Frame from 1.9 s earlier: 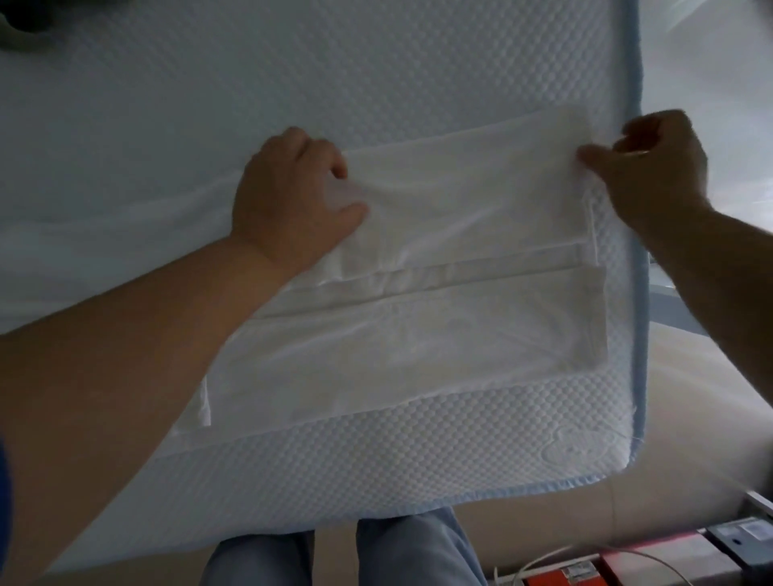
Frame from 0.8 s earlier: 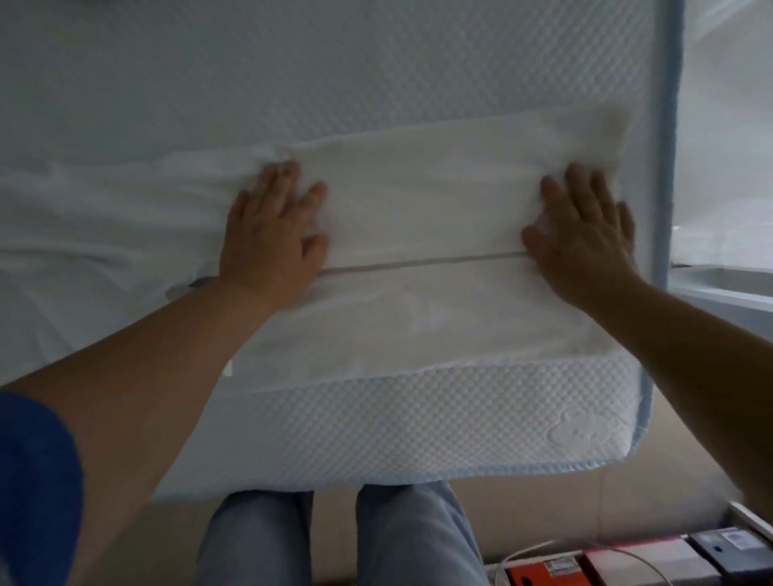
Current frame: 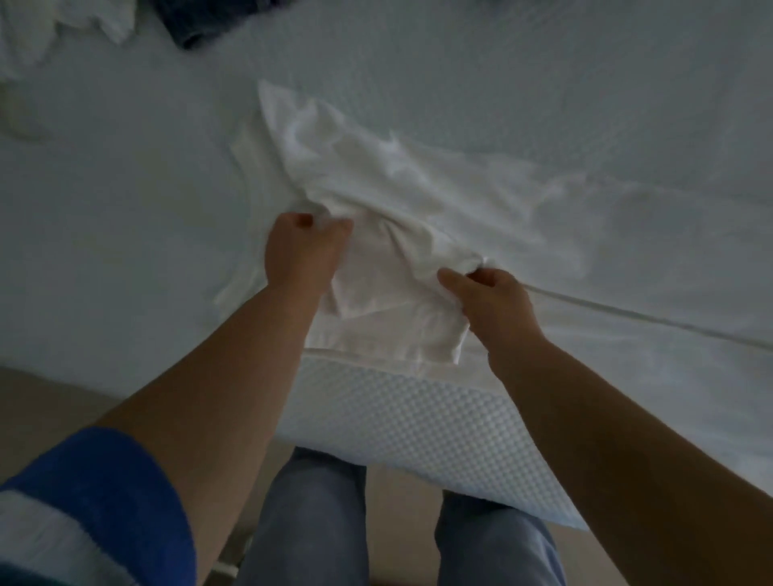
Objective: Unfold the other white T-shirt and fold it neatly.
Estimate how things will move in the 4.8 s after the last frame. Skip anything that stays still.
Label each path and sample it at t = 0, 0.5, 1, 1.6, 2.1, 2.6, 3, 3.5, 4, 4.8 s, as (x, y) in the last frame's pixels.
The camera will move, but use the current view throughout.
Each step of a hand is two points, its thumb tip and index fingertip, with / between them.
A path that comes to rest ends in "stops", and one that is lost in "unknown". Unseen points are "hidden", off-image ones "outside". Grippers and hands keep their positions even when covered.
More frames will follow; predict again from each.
white T-shirt with cartoon print: (531, 272) (527, 238) (539, 272) (507, 260) (513, 285) (525, 295) (529, 268) (526, 281) (511, 271) (455, 278)
left hand: (350, 217)/(332, 232) (298, 199)/(291, 216) (286, 186)/(264, 181) (289, 133)/(277, 108) (328, 299)/(309, 298) (336, 288)/(340, 300) (326, 279)/(340, 281) (359, 214)/(369, 191) (349, 211)/(337, 149) (210, 315)/(196, 326)
right hand: (437, 269)/(447, 276) (464, 243)/(460, 267) (456, 256)/(486, 222) (416, 212)/(448, 152) (443, 336)/(467, 334) (447, 339)/(449, 333) (467, 289)/(478, 291) (426, 233)/(437, 192) (408, 234)/(435, 174) (309, 327)/(308, 260)

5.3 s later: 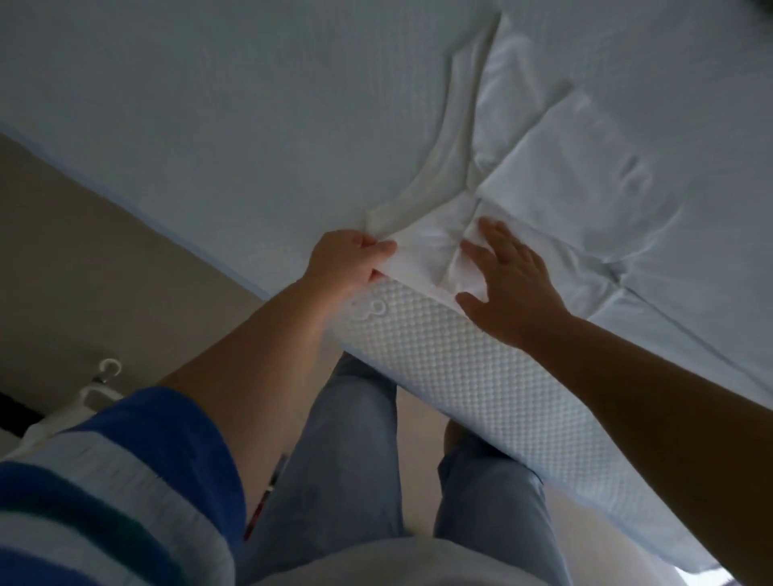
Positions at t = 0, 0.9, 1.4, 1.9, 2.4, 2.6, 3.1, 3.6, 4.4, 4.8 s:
white T-shirt with cartoon print: (628, 290) (602, 283) (602, 283) (615, 290) (645, 276) (575, 249) (564, 244) (557, 245) (595, 267) (569, 246)
left hand: (395, 245)/(386, 262) (646, 362)/(642, 348) (700, 405)/(717, 377) (727, 406)/(740, 378) (710, 337)/(727, 340) (653, 279)/(656, 287) (656, 297)/(634, 285) (676, 289)/(650, 287) (742, 283)/(698, 275) (637, 270)/(592, 270)
right hand: (454, 292)/(465, 235) (699, 443)/(728, 423) outside outside outside (751, 331)/outside (711, 369)/(743, 356) (713, 389)/(743, 371) (714, 370)/(720, 365) (732, 346)/(719, 348)

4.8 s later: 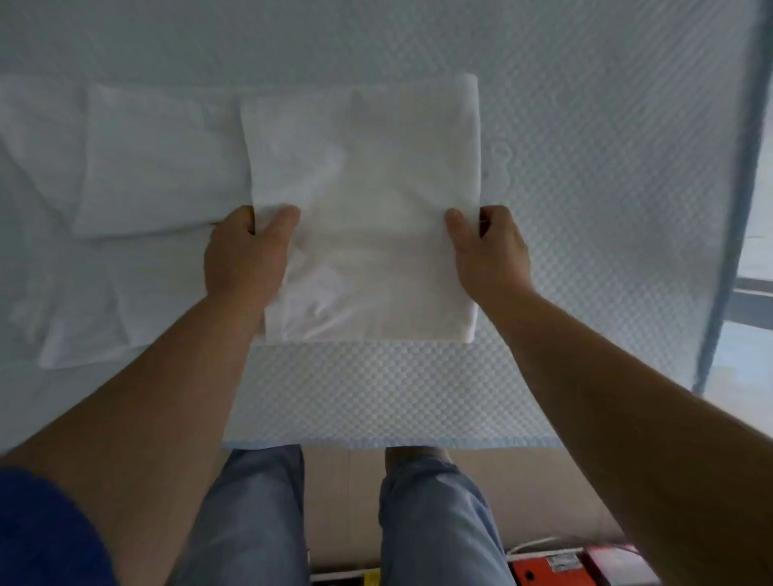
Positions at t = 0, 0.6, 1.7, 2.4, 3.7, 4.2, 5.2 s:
white T-shirt with cartoon print: (284, 211) (278, 220) (290, 217) (264, 207) (109, 210) (129, 218) (120, 218)
left hand: (290, 200)/(278, 225) (283, 176)/(286, 180) (277, 125)/(237, 80) (345, 285)/(339, 219) outside/(6, 248) (5, 256)/(15, 279) (85, 173)/(47, 108)
right hand: (451, 207)/(468, 213) (455, 171)/(475, 160) (414, 159)/(444, 95) (453, 334)/(467, 285) outside (123, 279)/(149, 205) (138, 170)/(165, 91)

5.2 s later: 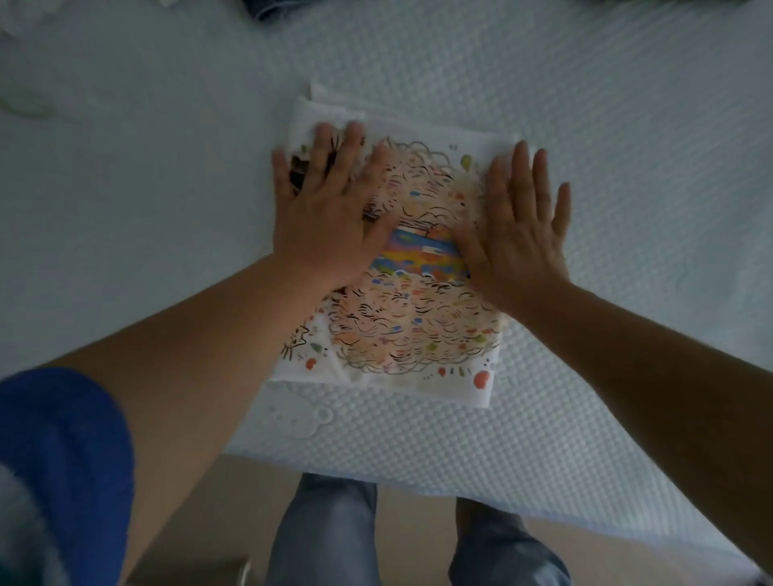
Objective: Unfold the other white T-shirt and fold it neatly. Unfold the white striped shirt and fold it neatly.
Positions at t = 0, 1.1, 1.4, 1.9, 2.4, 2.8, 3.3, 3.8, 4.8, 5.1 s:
white T-shirt with cartoon print: (405, 254) (388, 260) (394, 239) (429, 315) (393, 277) (401, 321) outside outside outside outside
left hand: (396, 207)/(381, 138) (285, 340)/(283, 347) (249, 321)/(276, 331) (237, 229)/(284, 254) (290, 304)/(287, 308) (262, 309)/(253, 308) outside outside outside outside
right hand: (453, 219)/(502, 154) (337, 386)/(356, 297) (370, 330)/(346, 286) (628, 218)/(535, 234) (503, 293)/(502, 292) (516, 330)/(509, 321) (53, 180)/outside outside outside outside

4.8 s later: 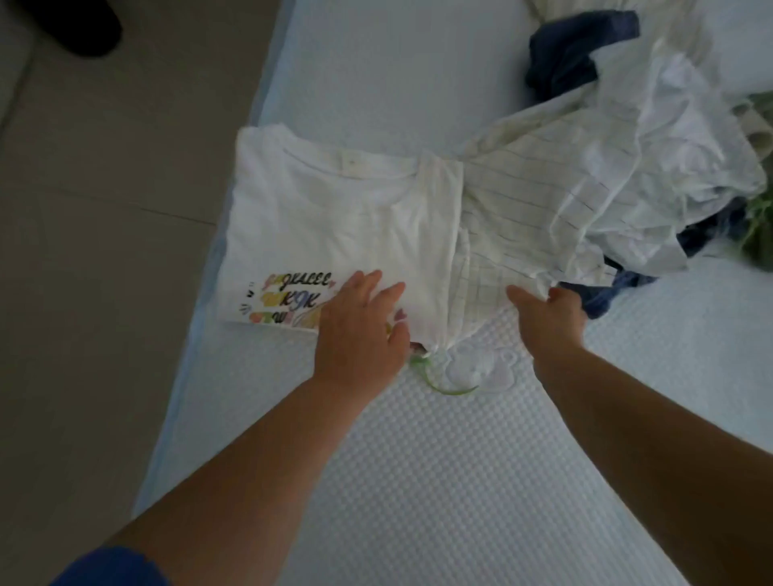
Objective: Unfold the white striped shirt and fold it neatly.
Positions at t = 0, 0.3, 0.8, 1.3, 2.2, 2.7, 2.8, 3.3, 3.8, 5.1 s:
white striped shirt: (592, 181) (599, 186) outside outside hidden hidden hidden hidden hidden hidden
left hand: (399, 319)/(398, 281) (412, 339)/(412, 292) (587, 381)/(523, 272) unknown
right hand: (507, 284)/(545, 285) (515, 260)/(518, 260) outside unknown

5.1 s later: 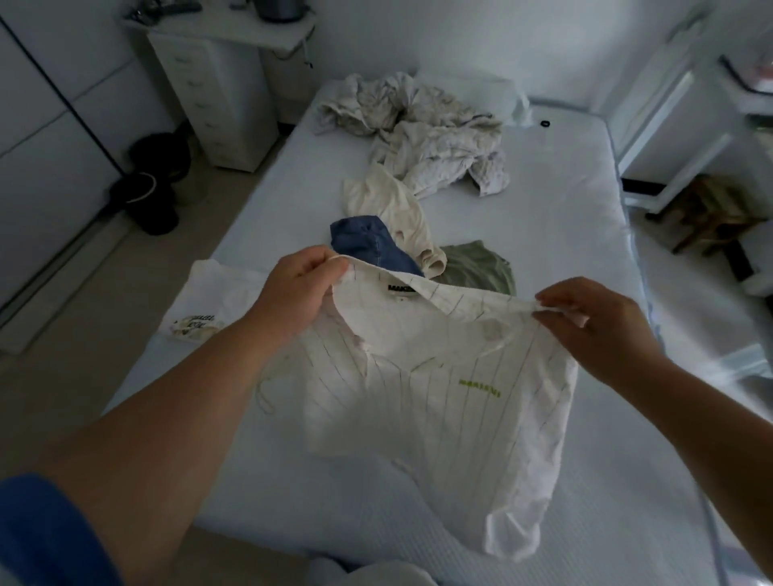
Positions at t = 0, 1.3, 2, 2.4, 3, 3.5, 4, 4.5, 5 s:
white striped shirt: (435, 393) (462, 432) (524, 446) (593, 511) outside outside (656, 446) (521, 433) (489, 428)
left hand: (343, 259)/(336, 284) (430, 344)/(418, 330) (441, 393)/(432, 378) (514, 388)/(503, 374) (769, 356)/(746, 357) outside (561, 351)/(564, 352) (420, 360)/(424, 359) (392, 378)/(402, 360)
right hand: (539, 314)/(542, 306) (585, 328)/(603, 334) (734, 369)/(723, 396) outside outside outside (649, 563)/(648, 551) (446, 501)/(443, 495) (410, 486)/(408, 480)

